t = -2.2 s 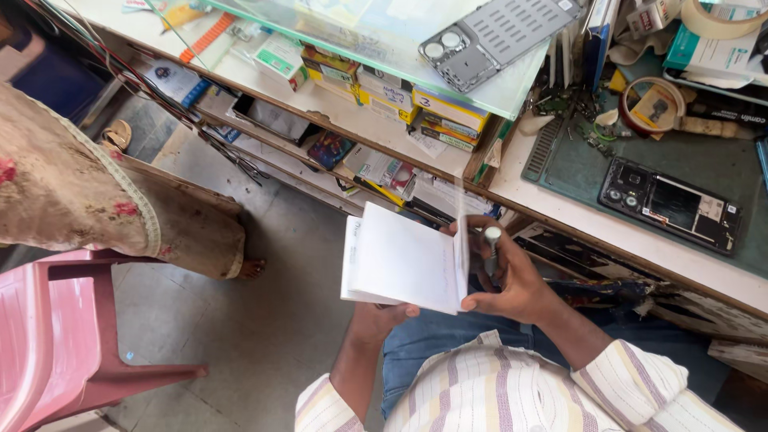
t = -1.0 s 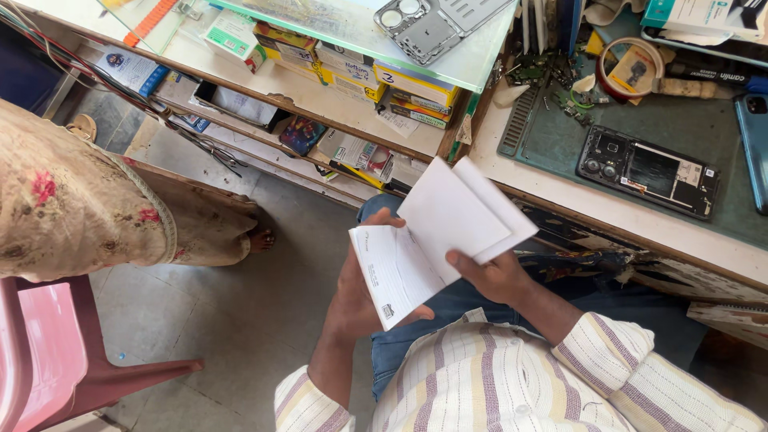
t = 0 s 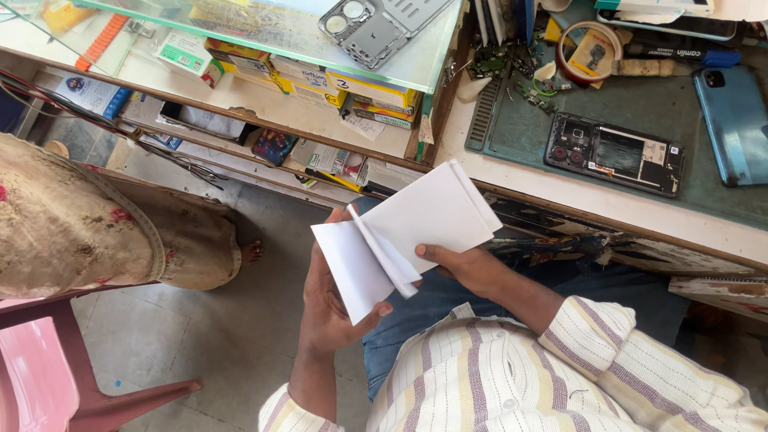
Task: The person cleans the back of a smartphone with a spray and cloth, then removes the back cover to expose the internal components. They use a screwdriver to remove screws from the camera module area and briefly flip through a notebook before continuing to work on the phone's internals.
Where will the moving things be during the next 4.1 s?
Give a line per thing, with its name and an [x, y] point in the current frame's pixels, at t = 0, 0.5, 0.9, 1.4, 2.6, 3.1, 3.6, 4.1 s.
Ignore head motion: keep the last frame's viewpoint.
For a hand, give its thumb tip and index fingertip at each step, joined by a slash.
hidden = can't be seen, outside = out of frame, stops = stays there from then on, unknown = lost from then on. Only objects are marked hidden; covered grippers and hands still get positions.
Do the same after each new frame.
small white notebook: [403, 240] [407, 246] [396, 260] [364, 273] [393, 284] [366, 298] [391, 297] [411, 283]
small silver screwdriver: hidden hidden hidden hidden hidden hidden [422, 252] [455, 214]
left hand: [394, 306]/[338, 214] [408, 301]/[367, 215] [394, 311]/[354, 224] [327, 329]/[300, 223] [306, 286]/[350, 280] [221, 286]/[302, 274] [366, 267]/[364, 244] [368, 295]/[372, 279]
right hand: [423, 249]/[422, 252] [468, 247]/[416, 236] [430, 261]/[421, 227] [431, 238]/[421, 237] [422, 272]/[428, 243] [429, 244]/[431, 232] [412, 269]/[432, 245] [441, 245]/[441, 232]

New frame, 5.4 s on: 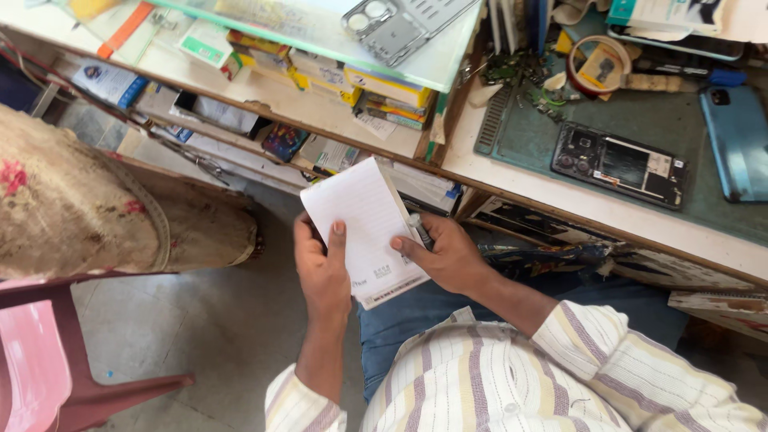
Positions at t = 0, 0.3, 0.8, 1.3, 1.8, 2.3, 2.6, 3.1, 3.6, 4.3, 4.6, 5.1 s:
small white notebook: [364, 233] [283, 199] hidden hidden hidden hidden hidden hidden hidden hidden hidden hidden
small silver screwdriver: [420, 230] [407, 237] [481, 226] [574, 225] outside outside [766, 154] outside outside outside outside [759, 157]
left hand: [342, 225]/[333, 213] [277, 226]/[253, 210] [54, 173]/[48, 171] [236, 197]/[230, 194] [552, 193]/[558, 139] [582, 188]/[598, 111] [583, 187]/[595, 110] [585, 189]/[590, 117] [582, 188]/[590, 121] stops
right hand: [398, 247]/[397, 238] [387, 249]/[381, 241] [461, 232]/[453, 234] [560, 238]/[548, 217] [758, 190]/outside [738, 163]/outside [730, 162]/outside outside outside [750, 164]/outside [728, 171]/outside [712, 165]/outside

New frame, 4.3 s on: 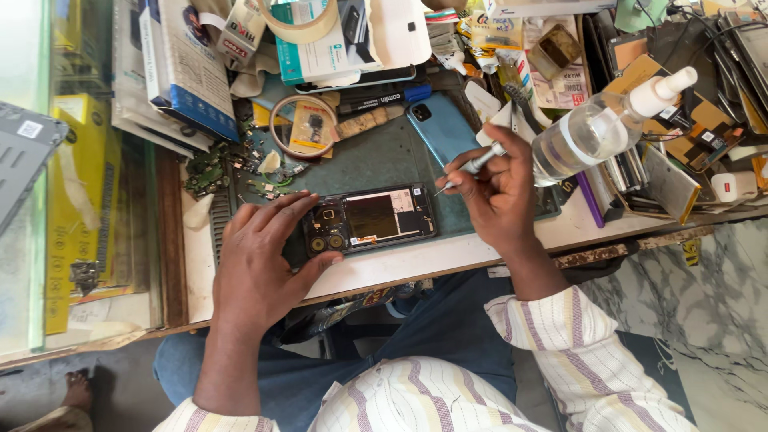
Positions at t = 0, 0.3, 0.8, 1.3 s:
small silver screwdriver: [475, 164] [463, 172] [454, 170] [451, 174]
right hand: [453, 175]/[489, 124] [443, 185]/[468, 139] [431, 185]/[452, 144] [423, 184]/[452, 147]

